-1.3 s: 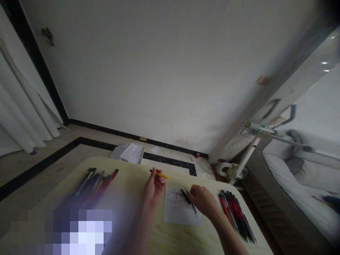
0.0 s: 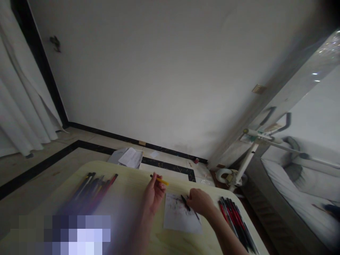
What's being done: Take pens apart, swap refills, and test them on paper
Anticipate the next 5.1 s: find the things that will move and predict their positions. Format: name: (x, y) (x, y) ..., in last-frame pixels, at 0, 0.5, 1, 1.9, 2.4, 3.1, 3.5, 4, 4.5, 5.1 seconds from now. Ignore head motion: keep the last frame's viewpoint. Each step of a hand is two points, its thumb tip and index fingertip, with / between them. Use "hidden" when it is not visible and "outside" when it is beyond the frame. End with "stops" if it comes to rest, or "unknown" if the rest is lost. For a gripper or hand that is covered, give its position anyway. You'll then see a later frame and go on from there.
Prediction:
yellow pen barrel: (160, 180) (160, 180) (163, 179) (166, 179) (167, 180) (166, 179) (168, 179) (172, 181) stops
thin pen refill: (194, 209) (187, 199) (184, 187) (190, 185) (188, 185) (186, 184) (187, 184) (189, 185) (189, 185) (186, 185)
left hand: (157, 176)/(157, 176) (157, 176)/(157, 176) (160, 177)/(161, 175) (163, 177)/(165, 176) (164, 177)/(166, 176) (163, 177)/(164, 175) (166, 178)/(167, 175) (170, 179)/(172, 177) (173, 179)/(172, 183) (174, 180)/(174, 190)
right hand: (193, 200)/(192, 200) (186, 195)/(187, 194) (186, 184)/(185, 186) (193, 184)/(194, 187) (190, 184)/(192, 187) (189, 185)/(191, 188) (188, 186)/(190, 187) (188, 186)/(189, 186) (187, 185)/(189, 186) (186, 186)/(186, 187)

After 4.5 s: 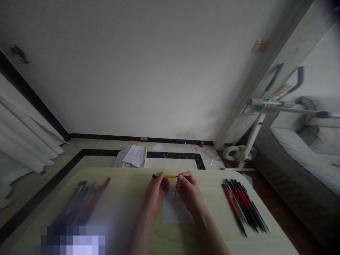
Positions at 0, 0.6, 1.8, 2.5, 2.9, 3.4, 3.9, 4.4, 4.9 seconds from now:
thin pen refill: (182, 177) (179, 177) (179, 177) (178, 176) (176, 176) stops
left hand: (164, 174)/(165, 178) (165, 175)/(166, 185) (167, 177)/(172, 187) (167, 175)/(171, 185) (166, 175)/(169, 187) (166, 175)/(169, 186) (166, 175)/(170, 186) (165, 174)/(170, 184) (164, 174)/(168, 183)
right hand: (181, 178)/(183, 178) (179, 179)/(180, 179) (177, 179)/(176, 177) (176, 179)/(174, 178) (174, 179)/(173, 176) (174, 180)/(173, 175) (175, 179)/(173, 176) (175, 179)/(173, 177) (174, 179)/(172, 182)

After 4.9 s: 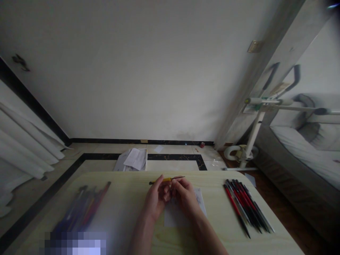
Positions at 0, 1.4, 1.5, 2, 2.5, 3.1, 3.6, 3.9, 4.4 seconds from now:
left hand: (164, 177)/(169, 186) (164, 177)/(170, 187) (164, 177)/(170, 187) (164, 177)/(170, 188) (164, 177)/(169, 188) (165, 177)/(166, 190) stops
right hand: (174, 181)/(172, 184) (173, 183)/(172, 184) (173, 182)/(172, 184) (173, 183)/(171, 184) (172, 183)/(172, 185) (171, 184)/(171, 185) stops

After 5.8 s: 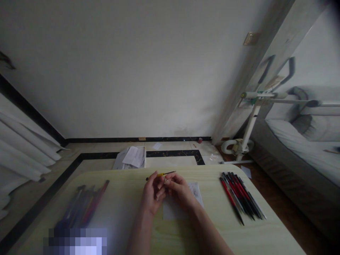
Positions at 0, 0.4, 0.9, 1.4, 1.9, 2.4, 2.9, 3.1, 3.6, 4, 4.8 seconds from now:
yellow pen barrel: (156, 176) (151, 177) (147, 175) (147, 177) (146, 178) (149, 177) (147, 178) (147, 178) (152, 178) stops
thin pen refill: (167, 174) (161, 170) (153, 170) (154, 172) (156, 172) (160, 173) (160, 172) (159, 173) (168, 173) (167, 171) (167, 170)
black pen grip and tip section: hidden hidden (181, 191) (181, 191) (180, 193) (175, 197) stops
left hand: (158, 173)/(161, 184) (153, 172)/(155, 181) (147, 173)/(150, 181) (147, 174)/(149, 183) (148, 174)/(150, 183) (151, 173)/(153, 183) (150, 174)/(153, 183) (150, 174)/(153, 184) (157, 173)/(159, 182) (156, 172)/(160, 180) (157, 172)/(160, 178)
right hand: (167, 182)/(167, 179) (177, 174)/(176, 181) (188, 181)/(188, 183) (188, 191)/(183, 189) (187, 191)/(184, 192) (189, 191)/(187, 192) (181, 190)/(181, 192) (176, 178)/(177, 181) (185, 163)/(185, 167) (181, 165)/(182, 167) (181, 165)/(182, 168)

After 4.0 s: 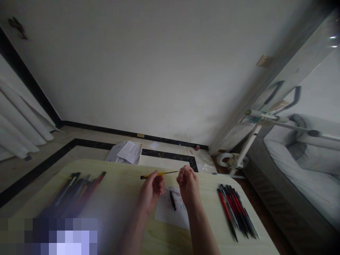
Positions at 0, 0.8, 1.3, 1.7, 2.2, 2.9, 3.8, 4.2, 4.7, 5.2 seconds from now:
yellow pen barrel: (154, 175) (153, 175) (153, 175) (154, 176) (152, 175) (144, 172) (148, 174) (151, 174) stops
thin pen refill: (169, 173) (169, 172) (169, 172) (170, 171) (168, 171) (152, 166) (161, 170) (164, 173) stops
black pen grip and tip section: (173, 200) (173, 200) (173, 200) (173, 200) (173, 200) (172, 198) (180, 177) (181, 177) stops
left hand: (158, 171)/(161, 180) (159, 172)/(161, 178) (159, 172)/(162, 177) (159, 172)/(166, 176) (156, 171)/(162, 174) (144, 171)/(147, 173) (152, 172)/(153, 177) (155, 172)/(157, 173) stops
right hand: (185, 168)/(185, 171) (185, 168)/(184, 172) (183, 168)/(183, 172) (178, 170)/(178, 173) (174, 172)/(174, 174) (172, 201)/(174, 198) (182, 173)/(180, 173) (183, 172)/(181, 173) (184, 172)/(181, 171) (184, 174)/(183, 170)

